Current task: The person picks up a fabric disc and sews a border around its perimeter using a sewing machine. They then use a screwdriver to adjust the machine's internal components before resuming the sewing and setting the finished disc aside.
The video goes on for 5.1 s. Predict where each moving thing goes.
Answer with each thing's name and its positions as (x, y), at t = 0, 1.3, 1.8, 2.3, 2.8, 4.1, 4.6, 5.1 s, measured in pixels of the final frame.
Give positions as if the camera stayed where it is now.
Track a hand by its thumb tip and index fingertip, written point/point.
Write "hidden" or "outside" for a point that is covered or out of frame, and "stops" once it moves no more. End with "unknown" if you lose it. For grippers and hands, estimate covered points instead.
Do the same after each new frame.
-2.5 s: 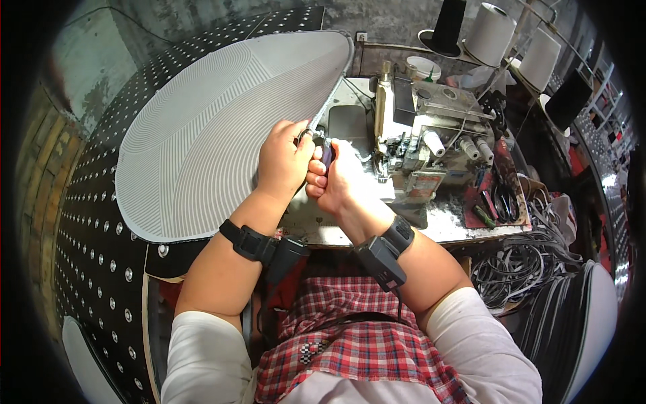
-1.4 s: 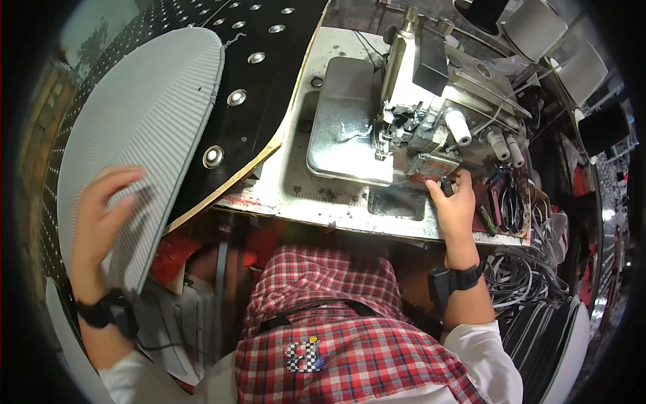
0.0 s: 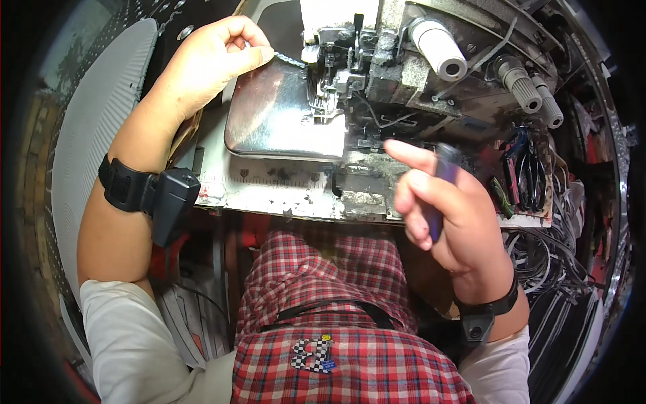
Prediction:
purple lighter: (440, 192) (488, 200) stops
small black sandpaper piece: hidden hidden (498, 25) (491, 17) hidden (378, 120) (380, 114) (376, 124)
gray thread chain: (289, 60) hidden hidden hidden hidden (325, 62) stops
left hand: (269, 55)/(264, 53) (258, 77)/(259, 64) (246, 72)/(252, 60) (244, 71)/(254, 57) (249, 79)/(258, 66) (289, 60)/(283, 61) stops
right hand: (421, 173)/(398, 153) (540, 138)/(543, 138) (502, 46)/(499, 41) (488, 43)/(497, 41) (491, 46)/(494, 42) (382, 121)/(392, 113) (375, 106)/(390, 102) (376, 100)/(387, 98)

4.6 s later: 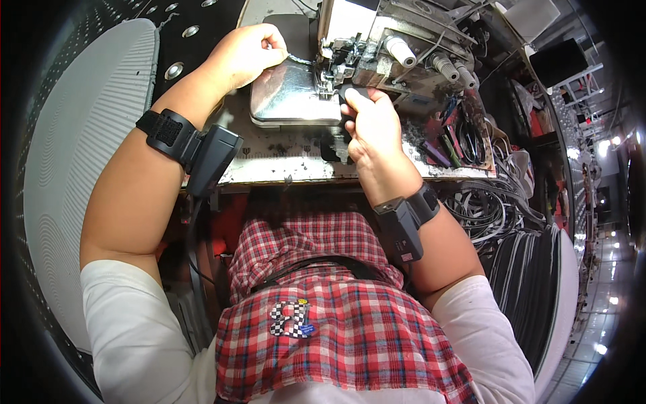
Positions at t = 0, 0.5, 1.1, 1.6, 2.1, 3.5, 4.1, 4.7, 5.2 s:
small black sandpaper piece: (350, 97) (348, 104) (346, 105) (345, 106) (344, 105) (343, 106) stops

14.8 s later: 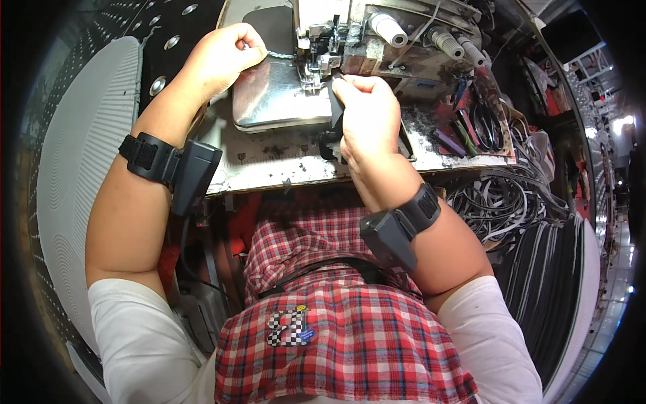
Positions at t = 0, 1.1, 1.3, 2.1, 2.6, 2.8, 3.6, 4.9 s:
hinged metal sewing machine cover: hidden hidden hidden hidden (368, 142) (368, 142) (377, 95) (375, 97)
small black sandpaper piece: (335, 101) (336, 101) (336, 100) (336, 97) (409, 191) (388, 190) hidden hidden
right hand: (336, 79)/(345, 80) (338, 78)/(352, 79) (340, 77)/(352, 79) (339, 74)/(356, 76) (415, 187)/(402, 174) (393, 190)/(381, 179) (359, 110)/(405, 95) (365, 121)/(412, 100)

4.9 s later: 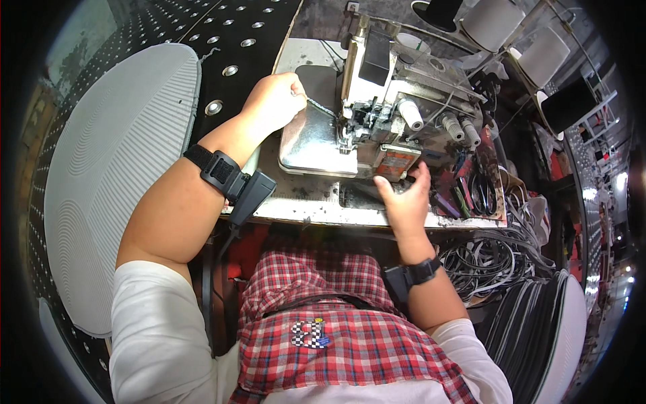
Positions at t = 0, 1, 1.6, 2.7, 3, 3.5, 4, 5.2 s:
gray ribbed fabric disc: (111, 170) (111, 170) (111, 170) (111, 170) (111, 170) (103, 222) (76, 175) (115, 117)
gray thread chain: (321, 107) (324, 106) (324, 105) (312, 113) (328, 107) hidden hidden (278, 150)
left hand: (302, 100)/(299, 102) (298, 95)/(296, 94) (295, 91)/(291, 89) (286, 88)/(282, 88) (289, 89)/(287, 76) (132, 299)/(115, 277) (52, 287)/(49, 287) (135, 166)/(135, 149)
right hand: (380, 180)/(422, 167) (415, 198)/(414, 192) (509, 169)/(503, 166) (482, 100)/(483, 99) (517, 113)/(518, 109) (410, 226)/(413, 210) (393, 254)/(385, 257) (449, 93)/(457, 93)

